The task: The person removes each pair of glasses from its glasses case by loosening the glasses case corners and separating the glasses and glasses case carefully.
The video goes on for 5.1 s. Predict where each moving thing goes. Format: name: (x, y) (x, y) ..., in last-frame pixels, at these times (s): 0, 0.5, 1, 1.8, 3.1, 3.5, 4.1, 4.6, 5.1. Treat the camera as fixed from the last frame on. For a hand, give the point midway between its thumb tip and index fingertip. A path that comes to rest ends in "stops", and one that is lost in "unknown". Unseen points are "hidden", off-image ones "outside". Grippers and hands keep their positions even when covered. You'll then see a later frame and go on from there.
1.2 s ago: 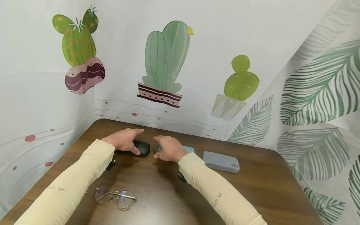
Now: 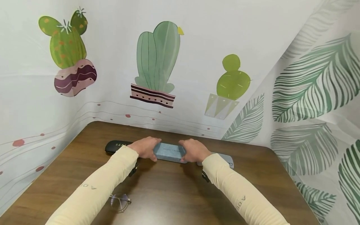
light blue glasses case: (169, 153) (171, 151) (172, 151) (172, 150) (173, 149) stops
right hand: (181, 152) (183, 155) (184, 157) (184, 154) (184, 150) (184, 149) (184, 148) (184, 147) (184, 145)

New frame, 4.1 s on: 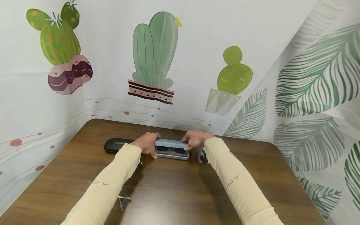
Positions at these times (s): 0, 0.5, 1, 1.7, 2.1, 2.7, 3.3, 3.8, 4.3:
light blue glasses case: (171, 149) (171, 148) (171, 147) (171, 147) (171, 146) (172, 142) stops
blue-framed square sunglasses: (170, 151) (170, 151) (170, 151) (170, 151) (170, 151) (165, 150) (164, 148) stops
right hand: (184, 146) (184, 145) (184, 143) (184, 142) (183, 139) (173, 153) (173, 150) stops

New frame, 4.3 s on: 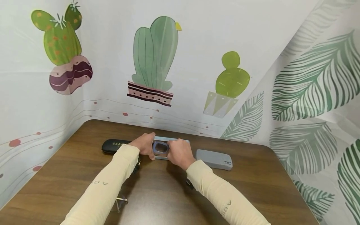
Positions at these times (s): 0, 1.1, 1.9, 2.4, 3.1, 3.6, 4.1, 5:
light blue glasses case: (168, 142) (168, 145) (168, 149) stops
blue-framed square sunglasses: (163, 148) (163, 156) (160, 179) (157, 196) (155, 208) (157, 207) (161, 207) (161, 207)
right hand: (172, 151) (172, 159) (171, 181) (168, 196) (164, 205) (160, 202) (186, 141) (183, 142)

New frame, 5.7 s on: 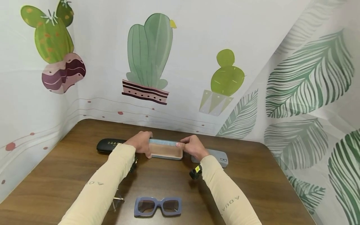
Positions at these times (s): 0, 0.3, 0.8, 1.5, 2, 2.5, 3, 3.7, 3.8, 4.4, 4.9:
gray glasses case: (217, 157) (217, 157) (217, 157) (217, 157) (217, 157) (217, 157) (217, 157) (217, 156) (217, 156) (220, 156) (224, 164)
left hand: (153, 148) (152, 148) (152, 149) (151, 150) (154, 149) (175, 149) (190, 153) (197, 158) (198, 158) (198, 158) (196, 163)
right hand: (179, 144) (179, 145) (178, 149) (175, 151) (176, 150) (190, 148) (211, 151) (220, 158) (220, 158) (221, 156) (220, 161)

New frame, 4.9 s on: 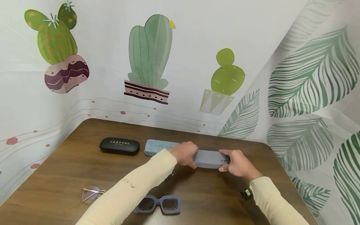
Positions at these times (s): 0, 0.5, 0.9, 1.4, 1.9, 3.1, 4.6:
gray glasses case: (210, 159) (211, 171) (212, 178) (209, 179) (210, 179) (211, 179) (214, 176)
left hand: (197, 163) (195, 171) (193, 178) (192, 179) stops
right hand: (221, 161) (221, 168) (221, 175) (219, 177) (218, 180) (219, 179) (217, 171)

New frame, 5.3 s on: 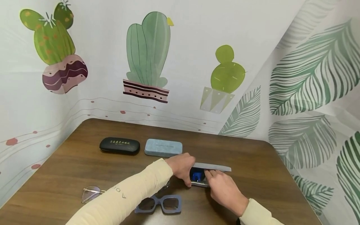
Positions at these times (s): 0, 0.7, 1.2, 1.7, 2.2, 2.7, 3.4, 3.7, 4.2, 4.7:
black sunglasses with blue mirrored lenses: (200, 177) (200, 176) (203, 177) (206, 176) (205, 174) (205, 176) (205, 191) (205, 202) (205, 206) (204, 208)
right hand: (211, 178) (214, 180) (216, 180) (218, 178) (215, 173) (215, 175) (219, 193) (217, 202) (213, 204) (213, 209)

